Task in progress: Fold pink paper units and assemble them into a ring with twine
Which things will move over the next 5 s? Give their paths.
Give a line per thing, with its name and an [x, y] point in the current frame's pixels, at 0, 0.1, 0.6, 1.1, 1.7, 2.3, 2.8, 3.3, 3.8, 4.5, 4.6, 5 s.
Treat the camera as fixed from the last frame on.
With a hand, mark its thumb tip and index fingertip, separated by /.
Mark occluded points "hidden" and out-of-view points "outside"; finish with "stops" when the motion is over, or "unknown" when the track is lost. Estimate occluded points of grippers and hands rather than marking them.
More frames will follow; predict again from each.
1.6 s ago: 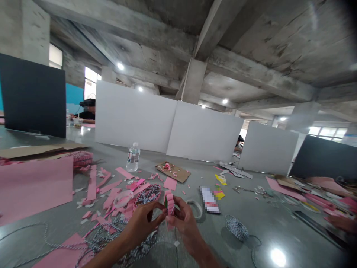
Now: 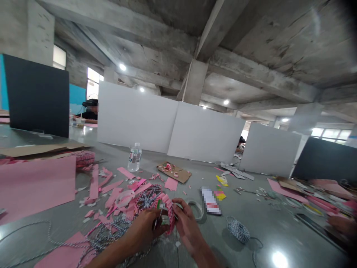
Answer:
pink folded paper ring: [168, 213] [168, 213] [169, 218] [163, 221] [163, 221] [167, 213] [167, 216] [170, 218] [168, 229] [162, 228] stops
loose gray-and-white twine: [114, 234] [114, 234] [114, 234] [114, 234] [114, 234] [114, 234] [114, 234] [114, 234] [114, 234] [131, 251] [132, 251] [134, 249]
left hand: [166, 225]/[169, 221] [166, 225]/[167, 224] [167, 221]/[164, 225] [160, 219]/[161, 219] [160, 221]/[164, 209] [160, 210]/[165, 209] [161, 206]/[161, 212] [161, 203]/[160, 201] [164, 207]/[167, 200] [162, 205]/[165, 198] [162, 204]/[165, 197] [164, 208]/[167, 201]
right hand: [175, 204]/[173, 202] [175, 204]/[173, 201] [177, 202]/[176, 199] [165, 221]/[173, 195] [166, 225]/[171, 197] [168, 214]/[172, 199] [174, 204]/[173, 198] [178, 200]/[179, 203] [170, 206]/[169, 207] [170, 207]/[172, 207] [172, 205]/[174, 203] [176, 201]/[179, 201]

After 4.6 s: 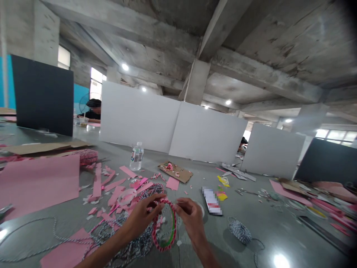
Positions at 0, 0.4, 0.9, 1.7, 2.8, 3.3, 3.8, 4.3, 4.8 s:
pink folded paper ring: [164, 226] [165, 226] [162, 225] [160, 226] [153, 229] [153, 232] [154, 232] [151, 230] [151, 231]
left hand: [164, 203]/[167, 196] [166, 207]/[168, 200] [168, 207]/[168, 206] [164, 208]/[162, 211] [167, 206]/[162, 210] [167, 206]/[164, 213] [166, 203]/[162, 214] [163, 201]/[157, 211] [163, 201]/[157, 212]
right hand: [174, 205]/[176, 202] [178, 201]/[181, 200] [176, 205]/[176, 199] [187, 198]/[184, 201] [168, 212]/[168, 218] [168, 210]/[168, 218] [175, 205]/[175, 203] [196, 193]/[192, 200] [177, 205]/[177, 214]

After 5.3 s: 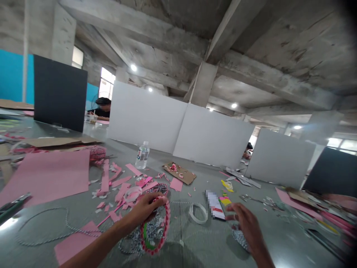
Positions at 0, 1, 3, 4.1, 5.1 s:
loose gray-and-white twine: [137, 238] [139, 237] hidden [176, 235] [175, 234]
left hand: [167, 197]/[161, 205] [168, 199]/[161, 209] [172, 207]/[167, 213] [172, 208]/[168, 214] [172, 209]/[170, 211]

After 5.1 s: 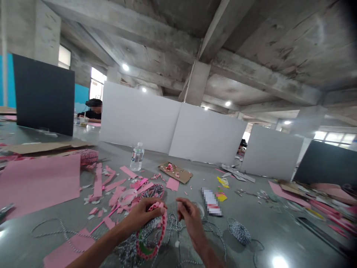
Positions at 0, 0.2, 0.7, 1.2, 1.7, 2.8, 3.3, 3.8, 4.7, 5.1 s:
loose gray-and-white twine: [172, 234] [167, 242] [173, 235] [174, 232] [174, 232] [172, 236] [170, 237] [169, 238] [172, 230] [170, 238]
right hand: [178, 202]/[173, 203] [164, 217]/[163, 229] [182, 202]/[179, 201] [191, 199]/[189, 208] [186, 202]/[185, 210] [176, 210]/[178, 217] [172, 213]/[174, 226] [168, 221]/[169, 218] [190, 203]/[192, 216] [170, 216]/[172, 226]

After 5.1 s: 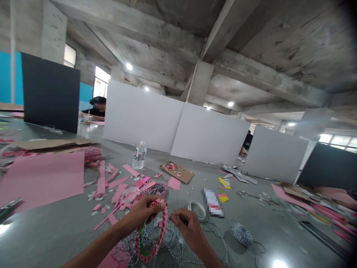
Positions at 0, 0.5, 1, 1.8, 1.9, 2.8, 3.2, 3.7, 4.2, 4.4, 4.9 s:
loose gray-and-white twine: [171, 237] [171, 238] [174, 233] [173, 236] [177, 233] [173, 232] [175, 229] [174, 232] [172, 234] [174, 230] [174, 232]
right hand: [172, 215]/[173, 225] [171, 218]/[175, 216] [181, 208]/[185, 213] [170, 222]/[177, 222] [179, 208]/[180, 221] [180, 207]/[183, 211] [194, 202]/[194, 215] [186, 204]/[184, 215] [183, 207]/[184, 221] [194, 202]/[197, 216] [190, 205]/[190, 216]

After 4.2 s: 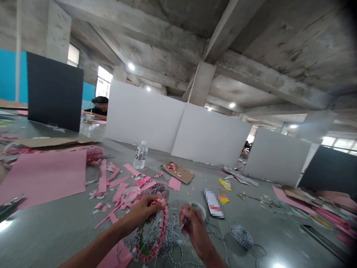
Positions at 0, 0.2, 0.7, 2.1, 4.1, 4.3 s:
pink folded paper ring: [153, 230] [152, 230] [154, 231] [160, 235] [157, 216] [156, 215]
loose gray-and-white twine: [173, 234] [175, 231] [175, 232] [176, 234] [180, 232] [176, 239]
left hand: [168, 202]/[164, 209] [168, 203]/[164, 210] [168, 202]/[164, 210] [170, 217]/[171, 216] [165, 194]/[165, 193] [164, 193]/[164, 195]
right hand: [184, 208]/[184, 221] [195, 203]/[198, 216] [191, 205]/[191, 217] [182, 203]/[178, 214] [198, 212]/[192, 203] [188, 204]/[186, 197]

